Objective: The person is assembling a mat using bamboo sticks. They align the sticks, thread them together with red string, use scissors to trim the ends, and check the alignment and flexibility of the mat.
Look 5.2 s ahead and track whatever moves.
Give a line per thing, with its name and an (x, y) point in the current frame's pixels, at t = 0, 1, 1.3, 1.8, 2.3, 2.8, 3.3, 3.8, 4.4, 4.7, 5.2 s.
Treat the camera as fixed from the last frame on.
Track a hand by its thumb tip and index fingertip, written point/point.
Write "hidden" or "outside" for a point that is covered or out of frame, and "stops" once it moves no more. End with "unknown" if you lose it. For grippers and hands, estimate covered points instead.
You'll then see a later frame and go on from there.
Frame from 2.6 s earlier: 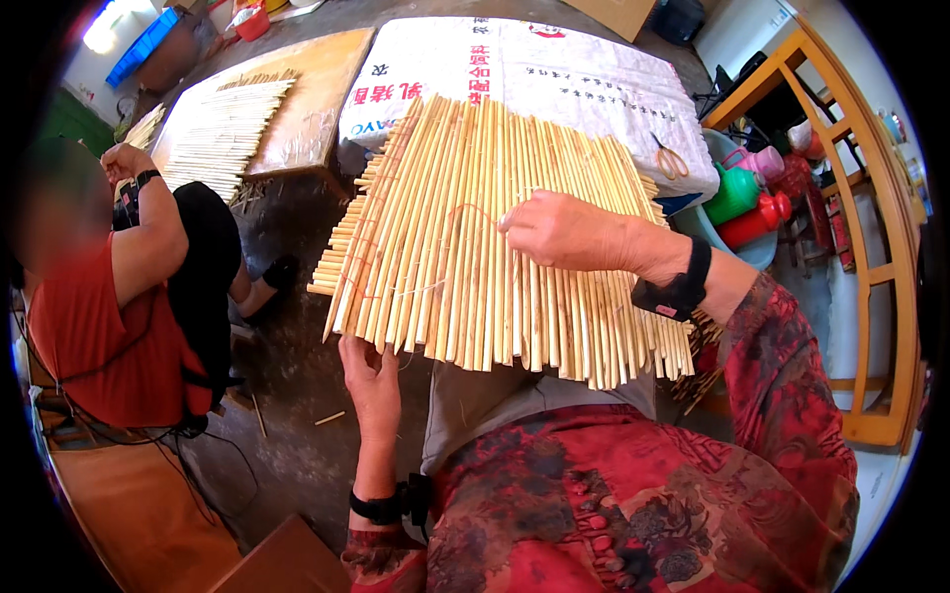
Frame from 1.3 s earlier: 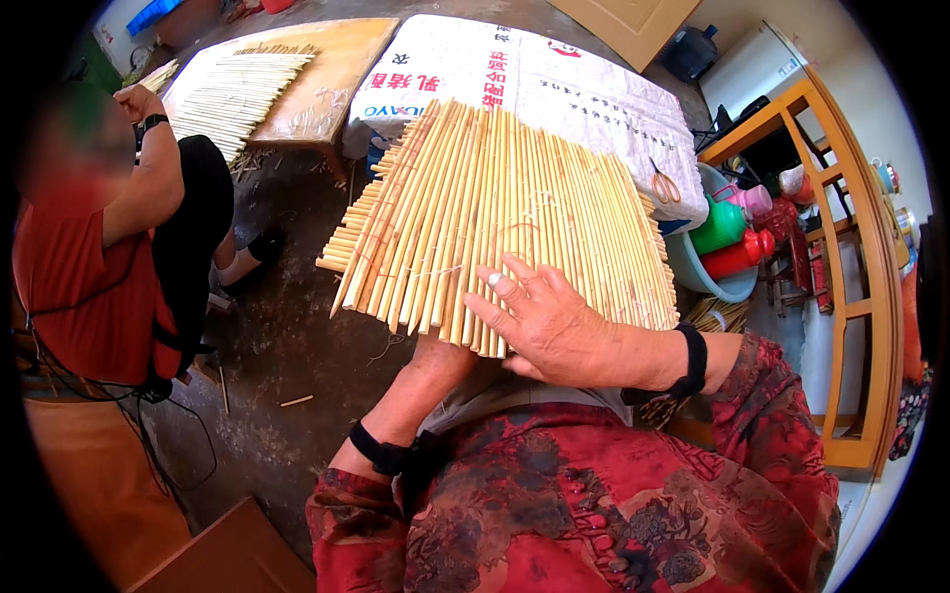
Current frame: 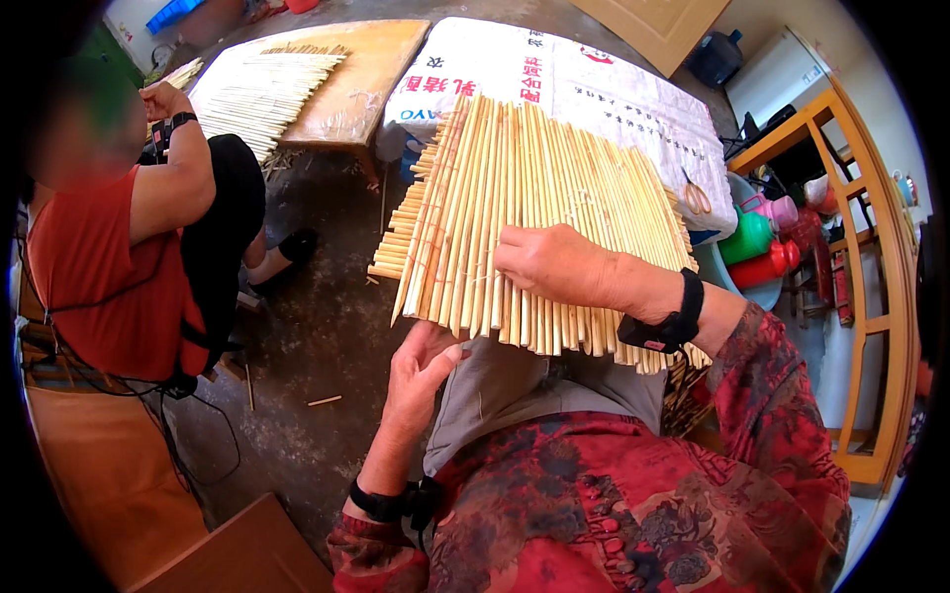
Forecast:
bamboo stick mat: (531, 219) (538, 215) (533, 217) (535, 218) (540, 215) (543, 221) (551, 222) (553, 224) (541, 217) (538, 215) (563, 183)
red string with needle: (490, 267) (503, 258) (496, 262) (509, 277) (506, 278) (564, 265) (643, 217) (634, 239) (627, 225) (614, 221) (630, 208)
left hand: (455, 342)/(454, 310) (495, 312)/(487, 287) (496, 315)/(485, 288) (492, 311)/(482, 281) (502, 314)/(492, 287) (494, 304)/(488, 278) (495, 353)/(495, 343) (451, 319)/(463, 315) (471, 304)/(458, 267) (467, 288)/(462, 261) (522, 259)/(525, 230)
right hand: (517, 272)/(516, 267) (536, 274)/(532, 259) (520, 270)/(523, 265) (524, 310)/(535, 297) (523, 287)/(522, 285) (632, 331)/(632, 330) (779, 152)/(767, 160) (741, 158)/(740, 146) (506, 277)/(509, 268) (509, 299)/(512, 290) (607, 301)/(586, 229)

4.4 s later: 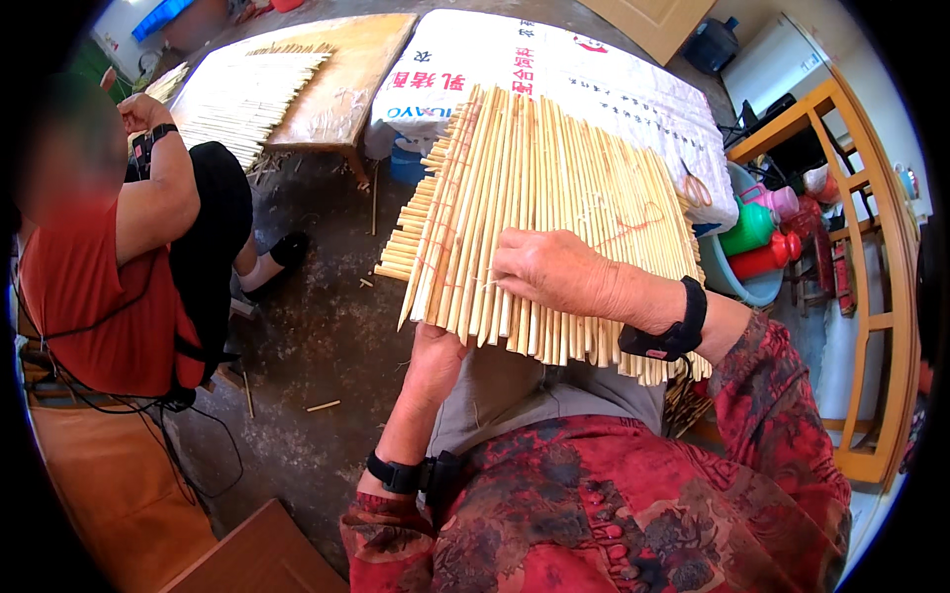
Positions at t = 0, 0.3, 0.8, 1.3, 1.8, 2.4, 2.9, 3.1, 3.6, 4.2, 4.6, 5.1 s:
bamboo stick mat: (540, 219) (537, 218) (564, 187) (722, 92) (710, 78) (683, 102) (661, 105) (663, 87) (662, 86) (677, 85) (618, 48) (549, 124)
red string with needle: (631, 227) (618, 225) (637, 215) (637, 215) (685, 47) (653, 69) (618, 69) (588, 35) (634, 51) (634, 60) (539, 49) (406, 165)
left hand: (469, 312)/(455, 273) (465, 297)/(458, 267) (523, 270)/(525, 237) (645, 166)/(650, 154) (691, 80)/(675, 59) (653, 89)/(648, 87) (596, 80)/(600, 97) (541, 80)/(554, 61) (635, 80)/(642, 80) (627, 84)/(637, 77) (533, 63)/(580, 80) (383, 205)/(396, 263)
right hand: (505, 285)/(508, 274) (509, 310)/(512, 299) (613, 312)/(592, 239) (817, 125)/(801, 84) (780, 134)/(764, 90) (753, 162)/(742, 109) (740, 142)/(723, 99) (739, 118)/(727, 79) (732, 117)/(723, 76) (741, 120)/(729, 78) (698, 98)/(679, 55) (592, 186)/(572, 136)

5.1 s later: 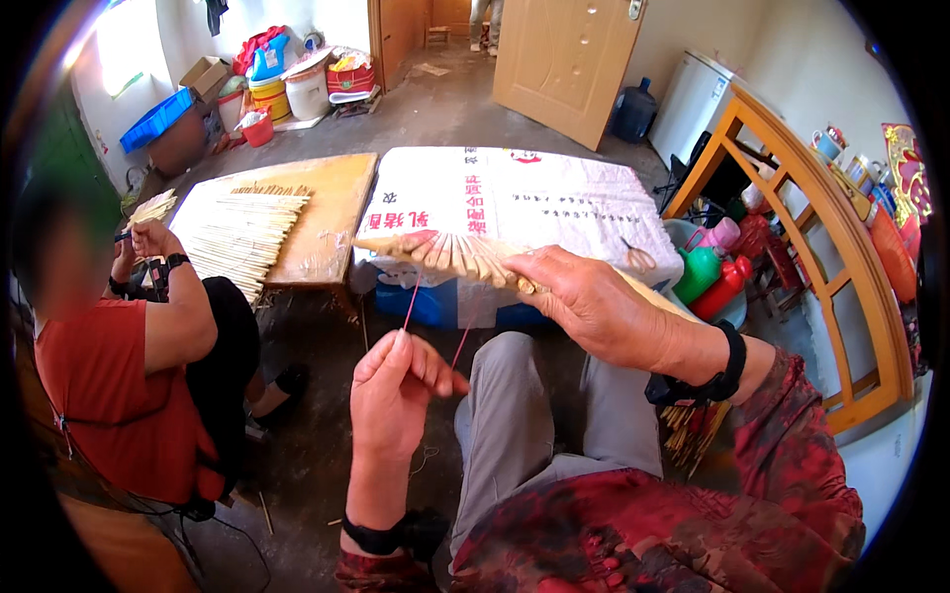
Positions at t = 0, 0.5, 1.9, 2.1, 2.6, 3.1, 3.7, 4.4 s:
bamboo stick mat: (497, 262) (498, 250) (490, 247) (496, 238) (498, 237) (549, 275) (552, 342) (529, 353)
red string with needle: (411, 305) hidden (506, 263) (490, 256) (511, 263) (520, 311) (529, 364) (514, 343)
left hand: (400, 333)/(414, 371) (507, 336)/(499, 318) (490, 265)/(494, 259) (466, 273)/(475, 266) (509, 278)/(516, 272) (500, 300)/(510, 302) (479, 445)/(493, 421) (472, 456)/(485, 424)
right hand: (532, 297)/(513, 266) (560, 286)/(544, 251) (554, 287)/(542, 254) (559, 277)/(547, 244) (558, 271)/(549, 240) (551, 330)/(542, 292) (550, 456)/(539, 414) (549, 414)/(547, 411)

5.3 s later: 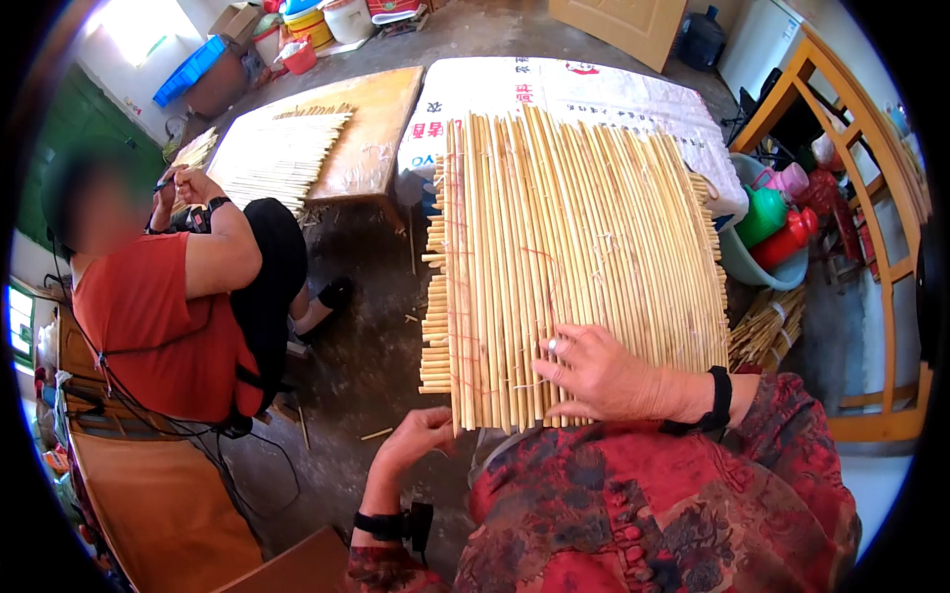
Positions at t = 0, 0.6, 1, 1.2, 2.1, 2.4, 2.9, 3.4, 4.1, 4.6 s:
bamboo stick mat: (572, 259) (571, 263) (566, 270) (565, 274) (560, 276) (560, 276) (548, 292) (558, 298) (574, 285) (586, 279)
red string with needle: (546, 274) (542, 269) (542, 264) (545, 267) (550, 308) (442, 423) (442, 397) (490, 408) (495, 420) (499, 418)
left hand: (460, 425)/(463, 419) (467, 403)/(481, 405) (454, 383)/(469, 370) (449, 385)/(464, 379) (394, 388)/(412, 403) (391, 424)/(404, 433) (374, 412)/(382, 412) (472, 440)/(481, 452) (478, 448)/(480, 463) (476, 434)/(481, 437)
right hand: (554, 409)/(541, 359) (543, 427)/(508, 409) (553, 424)/(533, 420) (557, 425)/(542, 421) (562, 423)/(550, 420) (560, 424)/(547, 421) (578, 407)/(559, 402) (600, 374)/(578, 367) (560, 372)/(538, 376) (568, 372)/(545, 378)

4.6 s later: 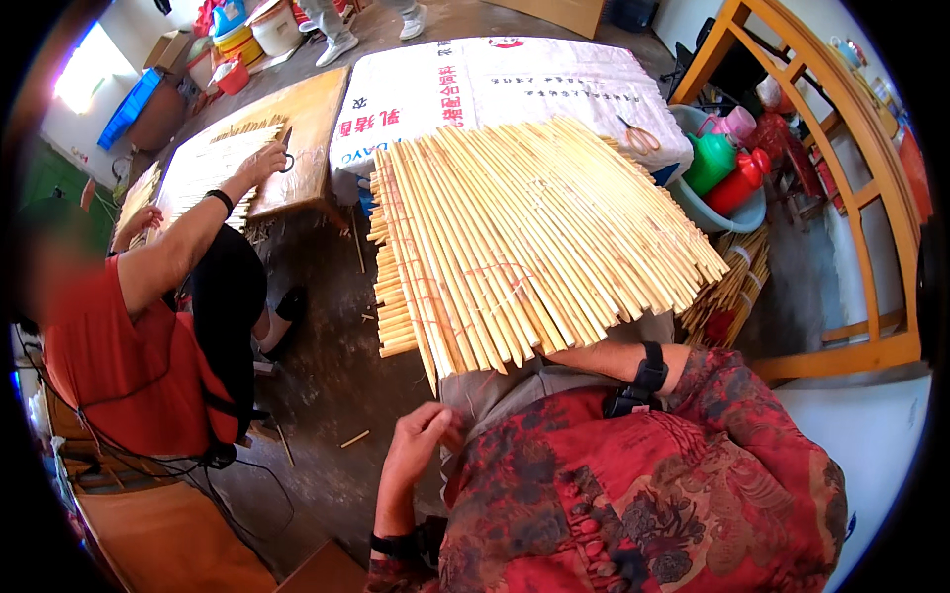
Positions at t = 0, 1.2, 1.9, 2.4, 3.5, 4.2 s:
bamboo stick mat: (531, 234) (522, 233) (493, 231) (485, 229) (509, 239) (515, 225)
red string with needle: (468, 393) (511, 380) (456, 309) (463, 310) (503, 395) (496, 439)
left hand: (447, 415)/(454, 417) (461, 366)/(469, 355) (433, 361)/(434, 331) (451, 334)/(451, 314) (449, 350)/(465, 338) (455, 346)/(452, 343)
right hand: (529, 333)/(507, 343) (577, 388)/(569, 376) (479, 306)/(473, 298) (477, 306)/(470, 301) (548, 479)/(548, 468) (523, 441)/(517, 429)

